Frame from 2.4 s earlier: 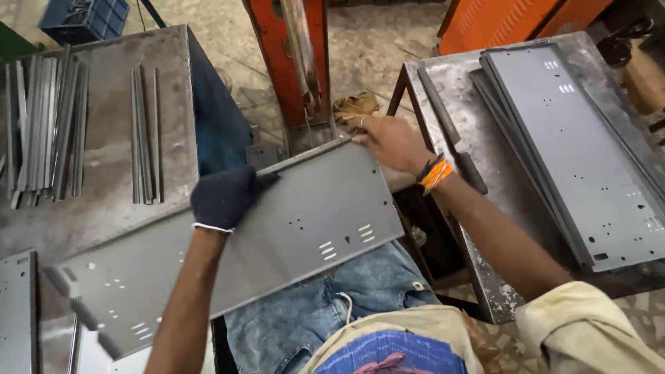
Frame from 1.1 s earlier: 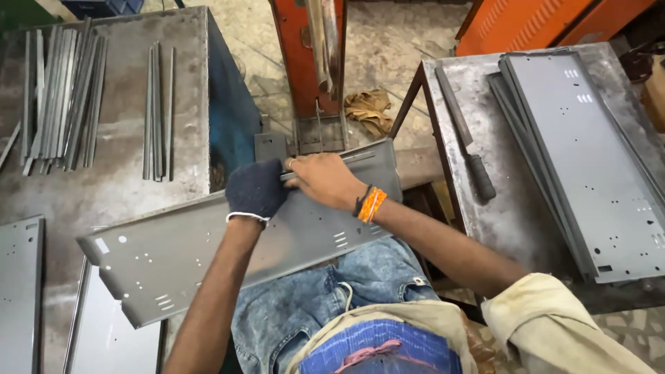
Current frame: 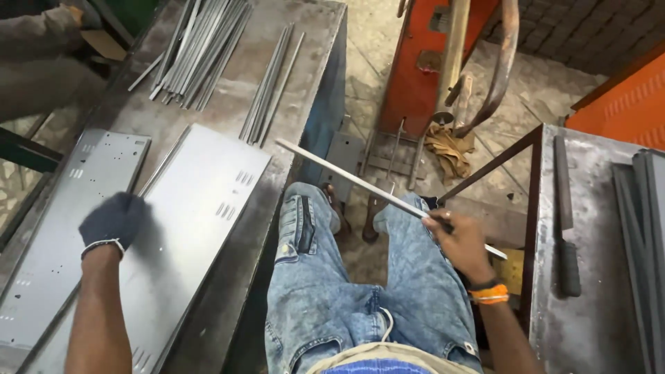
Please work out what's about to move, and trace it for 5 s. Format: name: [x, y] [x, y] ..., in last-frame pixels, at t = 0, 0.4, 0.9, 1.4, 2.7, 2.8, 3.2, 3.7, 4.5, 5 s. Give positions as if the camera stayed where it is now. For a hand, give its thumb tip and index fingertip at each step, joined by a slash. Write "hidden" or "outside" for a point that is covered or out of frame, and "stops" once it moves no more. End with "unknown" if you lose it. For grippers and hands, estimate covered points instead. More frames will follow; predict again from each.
grey perforated sheet-metal panel: [166, 260] [220, 204] stops
grey perforated sheet-metal panel: [658, 239] [658, 239] [658, 239] outside [567, 180] [525, 168] [473, 137] [485, 140] [475, 113] [474, 109]
long metal guide bar with dark grip: [390, 198] [392, 209] [597, 273] outside [608, 157] [612, 158] [582, 119] [521, 78] [532, 73] [530, 72]
thin metal strip: [283, 88] [283, 88] [283, 88] [283, 88] [283, 88] [283, 88] hidden hidden [295, 56] [290, 96]
left hand: [140, 198]/[133, 200] [339, 191]/[347, 190] [543, 274]/[546, 275] [578, 276]/[566, 282] [448, 205]/[442, 178] [420, 183]/[416, 160] [382, 107]/[379, 45] [380, 64]/[380, 51] [275, 124]/[270, 122] [283, 151]/[273, 152]
right hand: [426, 222]/[427, 218] [421, 232]/[427, 224] [588, 269]/[599, 266] outside [591, 193]/[578, 186] [616, 185]/[615, 184] [572, 122]/[581, 119] [516, 81]/[534, 72] [521, 71]/[529, 67] [520, 73]/[527, 68]

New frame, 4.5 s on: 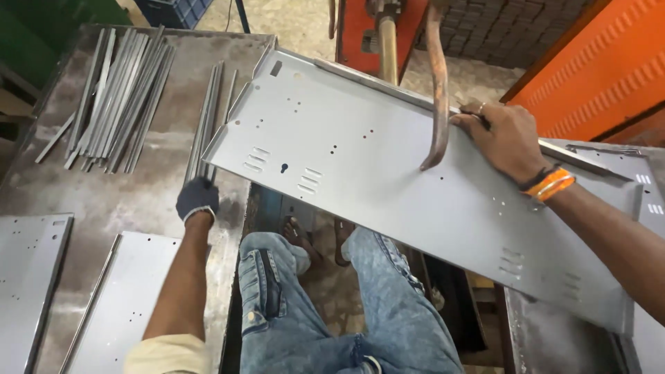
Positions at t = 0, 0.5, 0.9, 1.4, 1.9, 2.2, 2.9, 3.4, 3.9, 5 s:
grey perforated sheet-metal panel: [421, 182] [420, 179] [420, 184] [425, 193] [423, 204] [437, 214] [428, 205] [436, 206] [432, 204] [461, 276]
long metal guide bar with dark grip: [468, 118] [465, 116] [440, 113] [429, 113] [436, 117] [447, 127] [431, 124] [429, 124] [433, 125] [461, 184]
thin metal strip: [228, 109] [230, 149] [231, 160] [232, 183] [435, 157] [447, 140] [426, 140] [430, 140] [433, 140] [476, 201]
left hand: [217, 184]/[211, 183] [231, 211]/[221, 213] [215, 228]/[224, 230] [98, 231]/[102, 232] [315, 163]/[304, 159] [335, 138]/[325, 137] [273, 135]/[271, 128] [276, 134]/[280, 117] [281, 135]/[281, 133] [299, 184]/[294, 180]
right hand: [457, 118]/[463, 111] [456, 119]/[461, 111] [450, 119]/[450, 111] [445, 112]/[452, 110] [439, 118]/[447, 117] [447, 126]/[443, 119] [439, 126]/[447, 121] [435, 128]/[457, 128] [441, 128]/[451, 127] [459, 184]/[467, 181]

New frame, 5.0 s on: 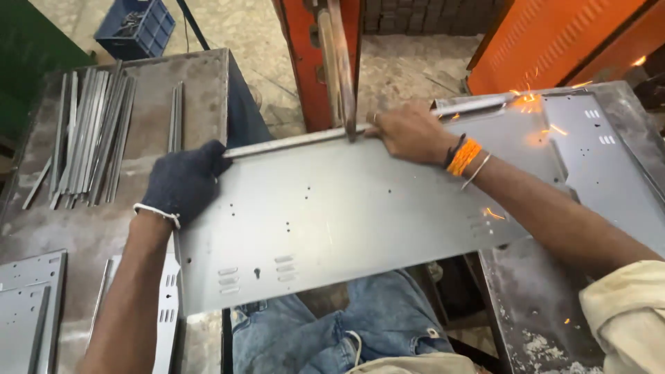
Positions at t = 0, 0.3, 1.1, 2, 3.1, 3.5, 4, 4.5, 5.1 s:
grey perforated sheet-metal panel: [369, 203] [394, 188] [459, 176] [416, 190] [293, 213] [241, 228] [224, 252] [256, 282] [258, 300]
long metal guide bar with dark grip: [369, 128] [388, 112] [450, 106] [415, 112] [216, 145] [236, 140] [217, 163] [275, 189] [328, 212]
thin metal strip: [369, 135] [386, 121] [446, 115] [411, 121] hidden hidden hidden hidden hidden
left hand: [224, 161]/[220, 159] [254, 147]/[253, 140] [316, 112]/[313, 120] [279, 130]/[271, 135] [325, 132]/[299, 136] [278, 144]/[243, 158] [255, 169]/[232, 176] [292, 209]/[263, 215] [295, 240]/[279, 229]
right hand: [369, 129]/[378, 126] [393, 118]/[406, 114] [454, 111]/[467, 111] [415, 121]/[427, 110] [362, 125]/[378, 125] [376, 119]/[374, 113] [386, 134]/[373, 130] [395, 171]/[381, 154] [364, 209]/[361, 194]

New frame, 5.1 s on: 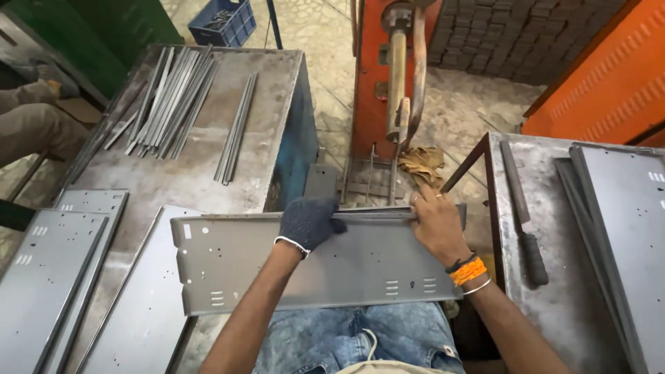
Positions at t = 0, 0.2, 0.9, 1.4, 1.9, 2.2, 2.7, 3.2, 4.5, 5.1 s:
grey perforated sheet-metal panel: [317, 260] [318, 260] [242, 272] [155, 301] [238, 237] stops
grey perforated sheet-metal panel: [632, 244] [632, 244] [632, 244] [632, 244] [632, 244] [632, 244] outside outside [445, 148] [414, 128]
long metal guide bar with dark grip: [379, 211] [367, 214] [497, 230] [376, 215] [437, 233] [592, 268] [632, 269] [622, 188] [485, 109] [580, 130]
left hand: [345, 227]/[332, 213] [345, 226]/[332, 213] [247, 212]/[247, 213] [116, 263]/[105, 255] [407, 212]/[416, 218] [502, 245]/[507, 249] [547, 237]/[545, 242] [627, 255]/[619, 273] [372, 173]/[376, 166] [346, 121]/[345, 117]
right hand: [414, 216]/[415, 202] [361, 224]/[371, 205] [509, 244]/[523, 243] [390, 223]/[403, 221] [433, 247]/[449, 242] [589, 267]/[589, 254] [624, 269]/[630, 271] [598, 226]/[602, 229] [464, 131]/[478, 120] [571, 122]/[574, 123]

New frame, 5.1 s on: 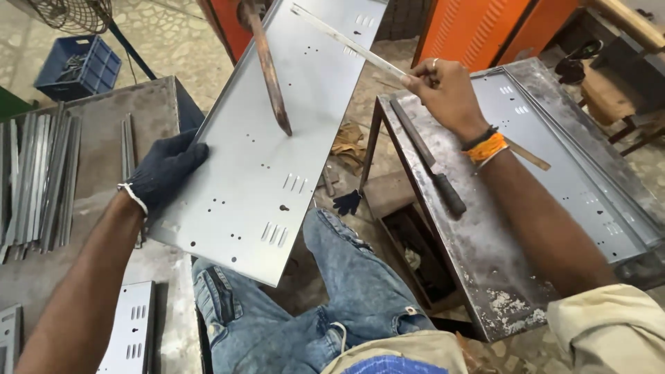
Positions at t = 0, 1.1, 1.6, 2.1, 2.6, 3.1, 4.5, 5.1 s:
grey perforated sheet-metal panel: [270, 135] [284, 166] [291, 168] [306, 189] [306, 179] [298, 180] [289, 169] [290, 167]
long metal guide bar with dark grip: [416, 83] [296, 105] [289, 96] [316, 113] [316, 103] [295, 110] [296, 101] [295, 102]
thin metal strip: hidden hidden hidden hidden hidden hidden [104, 193] [109, 218]
left hand: [207, 150]/[211, 145] [165, 135]/[156, 119] [174, 138]/[166, 130] [194, 151]/[187, 140] [192, 135]/[186, 130] [165, 153]/[154, 134] [139, 240]/[133, 243] [132, 281]/[128, 282]
right hand: [405, 79]/[410, 79] [289, 109]/[307, 92] [292, 96]/[311, 92] [312, 119]/[320, 114] [312, 109]/[322, 103] [306, 113]/[307, 101] [302, 104]/[307, 102] [295, 103]/[305, 100]

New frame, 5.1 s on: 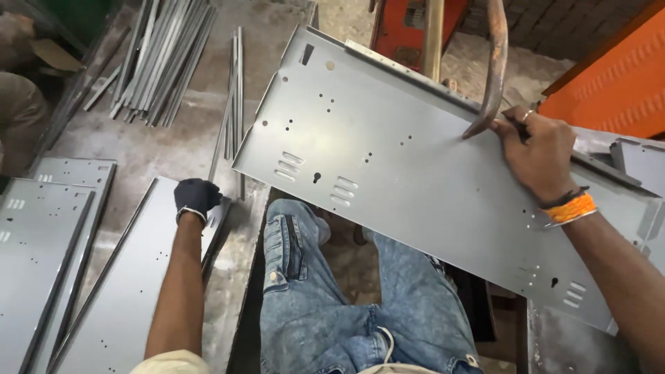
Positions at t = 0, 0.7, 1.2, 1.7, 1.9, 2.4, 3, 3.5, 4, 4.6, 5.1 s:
grey perforated sheet-metal panel: [447, 182] [458, 191] [452, 195] [455, 197] [448, 198] [462, 203] [483, 209] [461, 180] [461, 183] [465, 181] [464, 179]
long metal guide bar with dark grip: [494, 117] [487, 118] [481, 127] [478, 122] [475, 124] [484, 129] [512, 130] [501, 104] [488, 106] stops
thin metal strip: [222, 130] hidden hidden [299, 124] [313, 126] [466, 151] [499, 140] [493, 113] [479, 116] stops
right hand: [496, 120]/[505, 121] [495, 125]/[495, 118] [492, 133]/[491, 126] [487, 127]/[487, 117] [492, 129]/[485, 123] [493, 132]/[486, 126] [513, 142]/[512, 122] [512, 110]/[514, 106] [517, 112]/[513, 102] [516, 112]/[510, 104] [513, 110]/[508, 102]

